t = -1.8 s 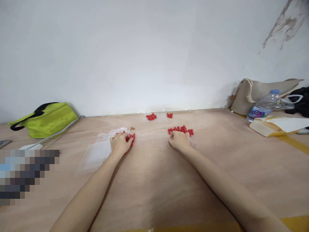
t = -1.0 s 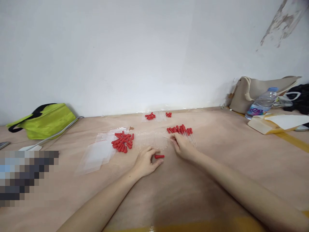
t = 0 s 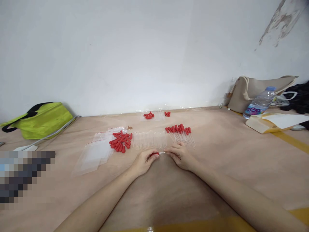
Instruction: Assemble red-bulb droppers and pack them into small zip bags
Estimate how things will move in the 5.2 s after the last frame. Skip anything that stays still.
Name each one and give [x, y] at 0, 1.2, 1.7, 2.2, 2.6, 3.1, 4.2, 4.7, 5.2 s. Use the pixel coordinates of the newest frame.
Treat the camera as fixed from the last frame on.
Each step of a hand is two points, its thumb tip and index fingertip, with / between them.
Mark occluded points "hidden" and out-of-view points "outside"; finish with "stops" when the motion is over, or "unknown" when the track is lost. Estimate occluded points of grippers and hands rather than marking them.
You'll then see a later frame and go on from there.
red rubber bulb: [154, 155] [154, 158] [169, 131] [175, 128] hidden hidden hidden hidden hidden
clear glass dropper tube: [165, 153] [164, 156] [177, 136] [179, 134] hidden hidden hidden hidden hidden
red rubber bulb: hidden hidden hidden hidden hidden hidden [151, 149] [152, 150] [154, 156]
left hand: [158, 155]/[159, 157] [160, 158]/[160, 159] [153, 152]/[153, 144] [156, 157]/[158, 156] [156, 157]/[158, 156] [127, 136]/[124, 137] [153, 151]/[155, 149] [155, 152]/[157, 151] [157, 157]/[158, 158]
right hand: [169, 153]/[164, 153] [164, 156]/[162, 158] [175, 136]/[174, 138] [177, 132]/[178, 132] [170, 135]/[171, 137] [168, 136]/[168, 138] [169, 148]/[166, 148] [167, 150]/[163, 150] [168, 152]/[163, 153]

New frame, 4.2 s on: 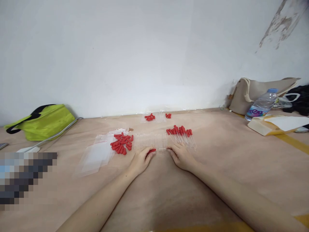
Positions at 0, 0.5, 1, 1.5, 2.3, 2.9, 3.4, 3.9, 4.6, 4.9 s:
red rubber bulb: [152, 151] [153, 152] [155, 157] [154, 159] [191, 132] hidden hidden hidden hidden hidden
clear glass dropper tube: [165, 149] [164, 151] [164, 155] [164, 157] [195, 139] hidden hidden hidden hidden hidden
left hand: [155, 153]/[156, 151] [156, 154]/[158, 152] [158, 159]/[159, 160] [159, 160]/[159, 161] [156, 158]/[158, 158] [156, 158]/[158, 158] [126, 138]/[124, 139] [124, 140]/[124, 142] [155, 152]/[160, 150] [157, 153]/[160, 152]
right hand: [170, 150]/[167, 150] [168, 152]/[164, 152] [169, 154]/[164, 154] [165, 157]/[162, 158] [191, 134]/[191, 135] [182, 137]/[182, 137] [167, 138]/[168, 140] [174, 141]/[176, 143] [170, 151]/[165, 149] [169, 152]/[165, 151]

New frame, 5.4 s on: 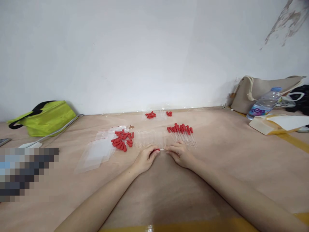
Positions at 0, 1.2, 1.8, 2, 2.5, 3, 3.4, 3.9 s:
red rubber bulb: [156, 150] [154, 152] [155, 151] [170, 132] [184, 128] hidden hidden hidden
clear glass dropper tube: [165, 150] [163, 152] [164, 150] [177, 138] [187, 135] hidden hidden hidden
left hand: [159, 151]/[161, 152] [157, 153]/[160, 154] [156, 152]/[157, 153] [154, 153]/[155, 148] [154, 156]/[157, 154] [155, 156]/[158, 154] [136, 144]/[131, 144] [128, 142]/[125, 141]
right hand: [168, 152]/[164, 151] [168, 152]/[164, 152] [169, 150]/[168, 150] [178, 140]/[176, 142] [184, 132]/[183, 131] [172, 134]/[172, 135] [166, 137]/[167, 134] [178, 139]/[174, 134]

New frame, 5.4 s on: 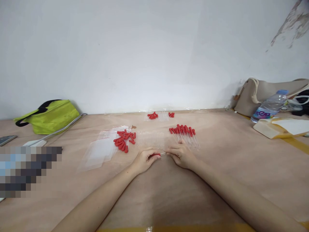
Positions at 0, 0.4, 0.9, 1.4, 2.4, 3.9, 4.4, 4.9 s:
red rubber bulb: [156, 156] [156, 156] [168, 131] [172, 129] hidden hidden hidden hidden
clear glass dropper tube: [166, 153] [165, 155] [174, 138] hidden hidden hidden hidden hidden
left hand: [160, 155]/[161, 156] [161, 157]/[161, 157] [155, 152]/[156, 146] [156, 155]/[153, 157] [133, 142]/[134, 142] [157, 152]/[159, 150] [158, 155]/[160, 155] [159, 156]/[160, 155]
right hand: [169, 152]/[165, 153] [168, 155]/[164, 156] [175, 139]/[174, 139] [175, 133]/[177, 131] [162, 138]/[165, 139] [169, 151]/[165, 150] [168, 152]/[164, 153] [167, 153]/[164, 154]

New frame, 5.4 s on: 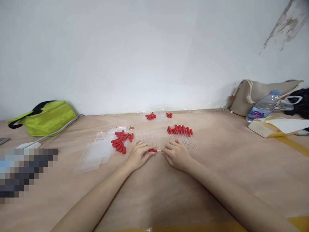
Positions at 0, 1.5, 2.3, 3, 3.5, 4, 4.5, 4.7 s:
red rubber bulb: hidden hidden hidden [144, 131] [152, 148] [152, 148] [152, 150] [151, 151]
clear glass dropper tube: hidden hidden hidden [159, 151] [170, 146] [163, 148] [162, 150] [162, 151]
pile of red rubber bulbs: [122, 141] [124, 141] [136, 140] [134, 139] stops
stack of clear zip bags: [100, 150] [100, 149] [112, 152] stops
left hand: [154, 152]/[156, 147] [125, 134]/[125, 132] [143, 136]/[139, 135] [142, 134]/[142, 135] [150, 151]/[150, 146] [150, 151]/[153, 148] [154, 152]/[155, 149] [154, 152]/[156, 151]
right hand: [164, 152]/[165, 153] [165, 140]/[164, 137] [169, 138]/[168, 134] [162, 157]/[160, 162] [171, 145]/[168, 148] [169, 150]/[165, 150] [167, 152]/[164, 153] [167, 153]/[163, 154]

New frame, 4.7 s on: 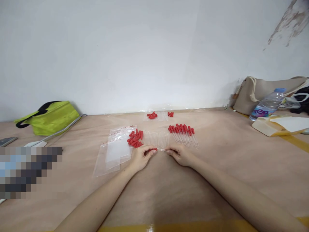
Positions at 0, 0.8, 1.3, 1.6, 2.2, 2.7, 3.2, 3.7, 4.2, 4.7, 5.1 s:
red rubber bulb: [153, 150] [153, 153] [153, 154] [153, 154] [177, 127] hidden hidden hidden hidden hidden hidden
clear glass dropper tube: [164, 150] [164, 152] [163, 153] [163, 154] [181, 134] hidden hidden hidden hidden hidden hidden
red rubber bulb: hidden hidden hidden hidden hidden hidden [142, 147] [155, 150] [151, 147] [154, 151] [155, 150]
clear glass dropper tube: hidden hidden hidden hidden hidden hidden hidden hidden [164, 157] [168, 148] [165, 150]
left hand: [155, 151]/[157, 150] [158, 154]/[158, 155] [158, 155]/[158, 156] [158, 156]/[158, 155] [157, 156]/[159, 155] [153, 152]/[151, 148] [144, 148]/[142, 148] [153, 152]/[155, 147] [152, 149]/[154, 148] [156, 152]/[157, 151] [157, 152]/[158, 150]
right hand: [168, 151]/[165, 153] [169, 152]/[166, 154] [166, 153]/[165, 156] [166, 154]/[164, 154] [179, 133]/[179, 132] [170, 136]/[172, 139] [169, 136]/[169, 138] [178, 141]/[175, 138] [168, 157]/[166, 159] [173, 148]/[170, 150] [170, 151]/[167, 152]

